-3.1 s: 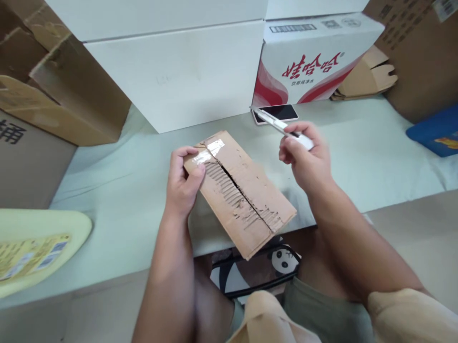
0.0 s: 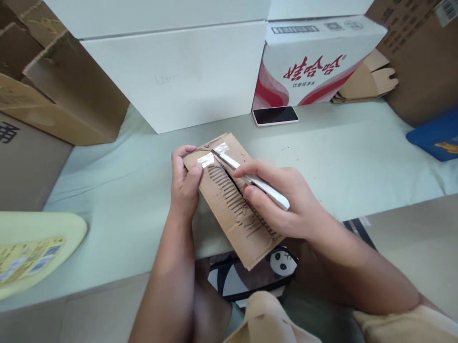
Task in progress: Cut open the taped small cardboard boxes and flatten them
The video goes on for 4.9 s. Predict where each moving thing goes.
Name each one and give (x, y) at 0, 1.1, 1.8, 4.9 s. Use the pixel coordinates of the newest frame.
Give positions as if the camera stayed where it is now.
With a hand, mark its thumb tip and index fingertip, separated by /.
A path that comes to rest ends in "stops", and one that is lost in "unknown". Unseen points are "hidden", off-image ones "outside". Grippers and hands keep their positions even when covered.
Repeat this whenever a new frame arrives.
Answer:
small brown cardboard box with torn strip: (233, 202) (232, 202) (233, 201) (236, 142)
left hand: (202, 161)/(194, 151) (200, 162)/(192, 151) (201, 160)/(192, 152) (188, 155)/(191, 165)

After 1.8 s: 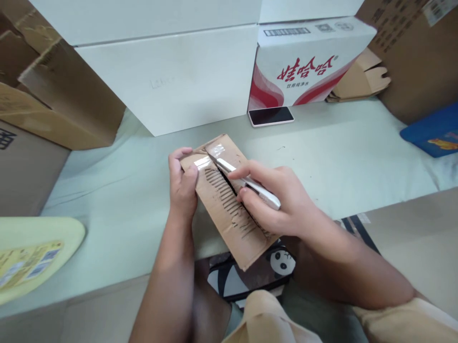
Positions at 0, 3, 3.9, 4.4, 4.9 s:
small brown cardboard box with torn strip: (229, 202) (232, 143) (226, 149) (225, 171) (202, 160)
left hand: (196, 162)/(188, 154) (184, 157)/(188, 167) unknown

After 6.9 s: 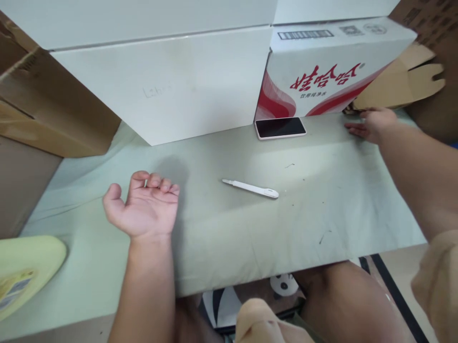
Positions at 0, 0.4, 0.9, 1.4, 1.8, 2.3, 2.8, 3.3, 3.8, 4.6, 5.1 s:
small brown cardboard box with clear tape: (54, 110) (54, 110) (54, 110) (56, 113) (153, 184) (214, 188) (216, 195) (218, 195) (217, 196) (219, 195) (221, 197)
left hand: (106, 181)/(139, 181) (91, 189)/(129, 185) outside/(39, 224) outside/(32, 228) outside (97, 203)/(151, 186) (156, 187)/(148, 172) (156, 187)/(159, 168) (142, 185)/(151, 163) (157, 189)/(164, 173) (163, 191)/(166, 175)
right hand: (362, 117)/(356, 106) (346, 122)/(339, 123) (130, 155)/(130, 161) (35, 137)/(40, 138) (162, 204)/(204, 214) (260, 211)/(281, 161) (270, 222)/(255, 206) (279, 224)/(260, 184) (282, 223)/(260, 202) (279, 229)/(263, 205) (267, 258)/(258, 237)

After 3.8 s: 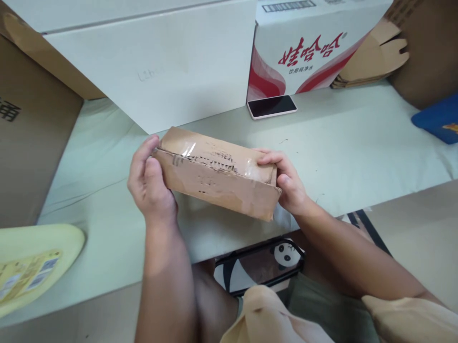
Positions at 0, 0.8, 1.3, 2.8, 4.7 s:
small brown cardboard box with clear tape: (217, 174) (219, 174) (220, 174) (220, 175) (230, 194)
left hand: (148, 159)/(153, 141) (162, 164)/(167, 148) (169, 164)/(168, 151) (172, 167)/(169, 149) unknown
right hand: (276, 177)/(257, 166) (274, 183)/(260, 169) (266, 203)/(258, 190) (265, 190)/(256, 177) (265, 189)/(241, 158)

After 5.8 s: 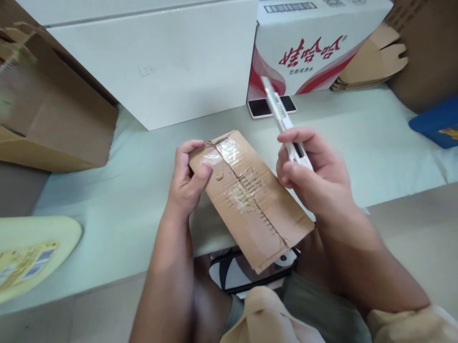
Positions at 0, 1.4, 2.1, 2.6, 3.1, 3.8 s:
white utility knife: (286, 129) (263, 187) (281, 184) (290, 139) (259, 160) (256, 157)
small brown cardboard box with clear tape: (247, 198) (244, 205) (246, 202) (224, 199) (212, 159) (198, 107)
left hand: (207, 165)/(199, 145) (212, 166)/(202, 147) (212, 165)/(203, 148) (185, 157)/(174, 143) unknown
right hand: (277, 162)/(274, 144) (268, 204)/(249, 193) (283, 196)/(267, 190) (280, 157)/(277, 146) (261, 167)/(252, 162) (258, 156)/(255, 143)

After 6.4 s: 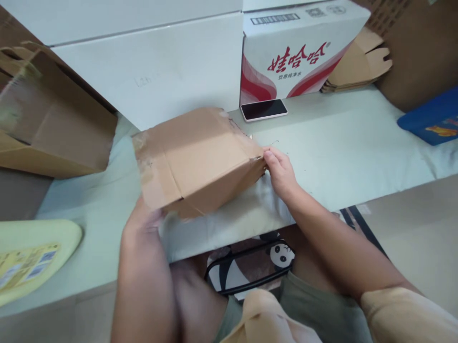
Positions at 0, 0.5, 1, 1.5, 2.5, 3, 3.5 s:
small brown cardboard box with clear tape: (199, 162) (200, 163) (213, 185) (190, 158) (218, 197) (216, 210) (211, 196)
left hand: (171, 173)/(168, 170) (138, 156)/(155, 162) unknown
right hand: (264, 150)/(258, 161) (258, 149)/(262, 163) (279, 135)/(280, 154) (272, 139)/(266, 143) (264, 146)/(261, 140) (259, 148)/(256, 142) (261, 146)/(266, 153)

